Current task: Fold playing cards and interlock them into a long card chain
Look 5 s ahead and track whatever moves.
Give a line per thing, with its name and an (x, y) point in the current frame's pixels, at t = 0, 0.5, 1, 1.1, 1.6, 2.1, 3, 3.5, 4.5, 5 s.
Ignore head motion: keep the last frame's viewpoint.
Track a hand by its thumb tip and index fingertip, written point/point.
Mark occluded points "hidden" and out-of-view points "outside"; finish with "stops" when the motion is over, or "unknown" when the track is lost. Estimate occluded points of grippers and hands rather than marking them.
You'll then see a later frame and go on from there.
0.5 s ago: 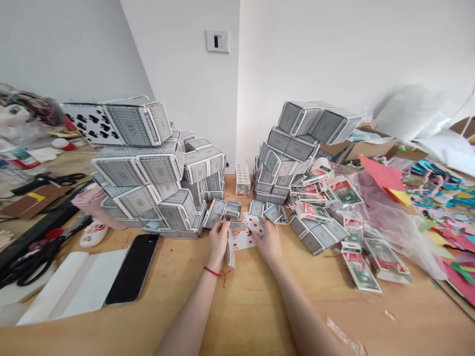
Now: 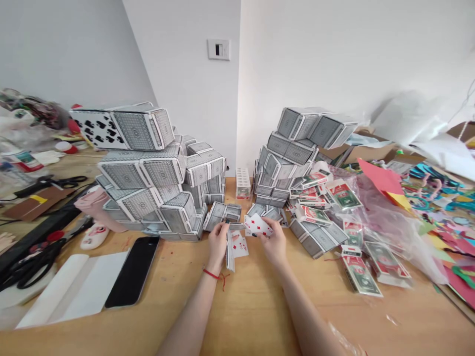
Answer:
red-pip playing card: (257, 225) (253, 228) (249, 230) (249, 230) (249, 233) (247, 231) (246, 232) (246, 233) hidden hidden
folded gray-backed playing card: (256, 210) (256, 210) (256, 210) (256, 210) (256, 210) (256, 210) (256, 210) (256, 210) (262, 219) (262, 221)
left hand: (230, 225)/(229, 228) (231, 225)/(229, 227) (233, 227)/(234, 231) (233, 227)/(234, 232) (236, 229)/(237, 235) (232, 226)/(234, 230) (236, 228)/(238, 239) (237, 229)/(238, 237) (232, 227)/(231, 231) (227, 225)/(227, 227)
right hand: (259, 233)/(262, 221) (262, 231)/(258, 227) (264, 232)/(255, 232) (264, 232)/(256, 232) (263, 232)/(254, 234) (261, 233)/(254, 231) (259, 236)/(251, 233) (259, 235)/(251, 233) (272, 223)/(272, 220) (270, 225)/(271, 224)

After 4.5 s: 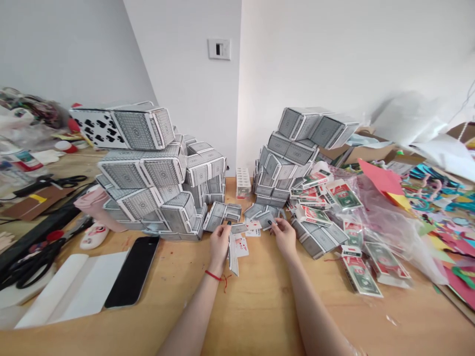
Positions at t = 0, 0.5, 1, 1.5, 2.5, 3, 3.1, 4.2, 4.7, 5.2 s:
red diamond playing card: hidden hidden hidden hidden hidden (236, 243) (236, 243) (239, 238) (246, 238) (254, 235)
folded gray-backed playing card: (263, 220) (262, 222) (252, 222) stops
left hand: (232, 227)/(231, 231) (228, 225)/(228, 227) (232, 227)/(233, 227) (233, 227)/(233, 225) (238, 228)/(241, 227) (224, 223)/(226, 226) (223, 223)/(225, 227) (227, 225)/(227, 227) (228, 225)/(228, 225) (221, 225)/(223, 229)
right hand: (272, 223)/(273, 221) (270, 225)/(271, 224) (270, 224)/(266, 222) (269, 226)/(267, 224) (261, 230)/(257, 228) (244, 244)/(243, 236) (239, 255)/(238, 238) (246, 243)/(247, 232) (248, 245)/(251, 234) (264, 231)/(264, 232)

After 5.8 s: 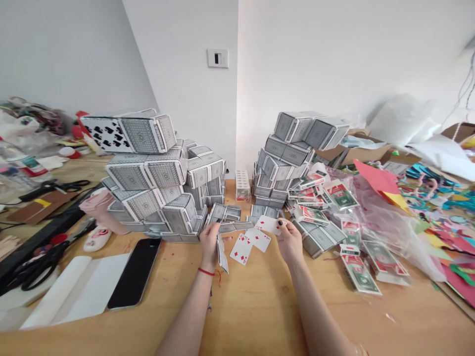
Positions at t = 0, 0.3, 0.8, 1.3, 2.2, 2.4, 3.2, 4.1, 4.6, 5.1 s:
chain of interlocked folded playing cards: (223, 244) (223, 244) (224, 242) (226, 240) (237, 247) (238, 247) (243, 248) (249, 246) (246, 242) (246, 243)
red diamond playing card: (268, 224) (269, 225) (260, 228) (259, 231) (258, 236) (258, 236) (254, 237) hidden hidden hidden
left hand: (221, 224)/(222, 228) (222, 225)/(224, 228) (221, 225)/(223, 229) (225, 226)/(227, 227) (235, 232)/(236, 230) (236, 232)/(237, 231) (239, 234)/(239, 233) (242, 233)/(246, 231) stops
right hand: (281, 224)/(279, 221) (282, 224)/(280, 222) (271, 230)/(270, 227) (271, 231)/(268, 229) (271, 232)/(269, 232) (269, 233)/(267, 232) (264, 234)/(261, 233) (257, 238)/(256, 225) (267, 228)/(256, 226) (265, 236)/(250, 225)

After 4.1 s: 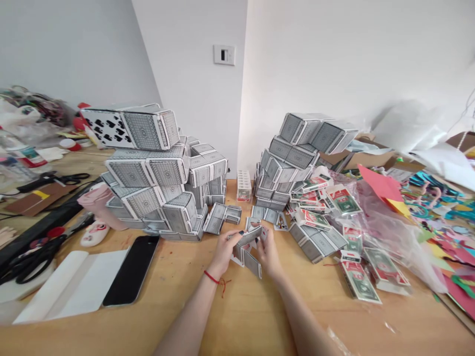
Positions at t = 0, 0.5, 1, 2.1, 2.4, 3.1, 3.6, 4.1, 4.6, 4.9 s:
chain of interlocked folded playing cards: (248, 248) (246, 244) (245, 245) (248, 246) (248, 246) (248, 247) (249, 249) (248, 248) (235, 230) (235, 231)
left hand: (242, 235)/(245, 233) (238, 233)/(240, 232) (239, 233)/(243, 231) (241, 234)/(243, 236) (240, 234)/(242, 236) (244, 237)/(249, 236) (243, 237)/(256, 240) (240, 237)/(254, 238) (225, 226)/(235, 224) (226, 227)/(233, 224)
right hand: (256, 240)/(256, 226) (268, 231)/(256, 228) (265, 239)/(251, 227) (267, 236)/(258, 235) (264, 236)/(256, 234) (265, 232)/(256, 231) (267, 234)/(275, 250) (272, 231)/(269, 249) (257, 236)/(254, 236) (249, 237)/(252, 223)

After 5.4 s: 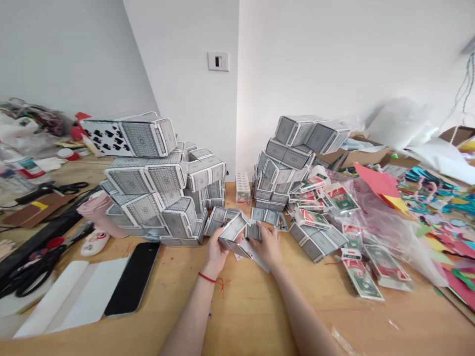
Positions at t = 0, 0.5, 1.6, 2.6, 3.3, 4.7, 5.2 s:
chain of interlocked folded playing cards: (234, 232) (234, 233) (246, 239) (249, 247) (237, 230) (219, 225) (220, 225)
folded gray-backed playing card: (253, 230) (265, 230) (262, 235) (267, 237) (251, 218) hidden hidden
white playing card with red pips: (258, 259) (258, 259) (258, 259) (258, 259) (258, 259) (274, 244) (273, 244)
left hand: (225, 229)/(231, 225) (226, 229)/(232, 225) (241, 235)/(246, 230) (243, 239)/(248, 233) (228, 229)/(232, 222) (211, 226)/(214, 217) (213, 227)/(215, 217)
right hand: (252, 239)/(257, 224) (262, 232)/(266, 225) (259, 237)/(257, 225) (264, 236)/(259, 226) (260, 243)/(264, 225) (271, 237)/(269, 237) (271, 242)/(270, 244)

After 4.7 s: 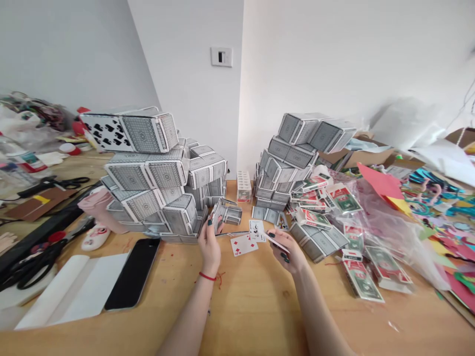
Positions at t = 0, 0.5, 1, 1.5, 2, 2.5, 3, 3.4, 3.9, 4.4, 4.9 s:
chain of interlocked folded playing cards: (220, 222) (220, 222) (224, 227) (229, 226) (233, 224) (237, 219) (232, 218) (233, 220) (237, 223) (244, 226) (245, 226)
white playing card with red pips: (275, 243) (274, 244) (262, 246) (263, 253) (254, 248) (252, 241) (249, 248) (247, 247) (249, 249) stops
right hand: (272, 236)/(270, 236) (271, 241)/(270, 243) (266, 244)/(262, 242) (260, 249)/(254, 244) (256, 240)/(254, 235) (257, 238)/(257, 237) (251, 244)/(247, 241) (247, 248)/(245, 252) (248, 247)/(247, 251) (250, 246)/(250, 247) (247, 251)/(246, 246)

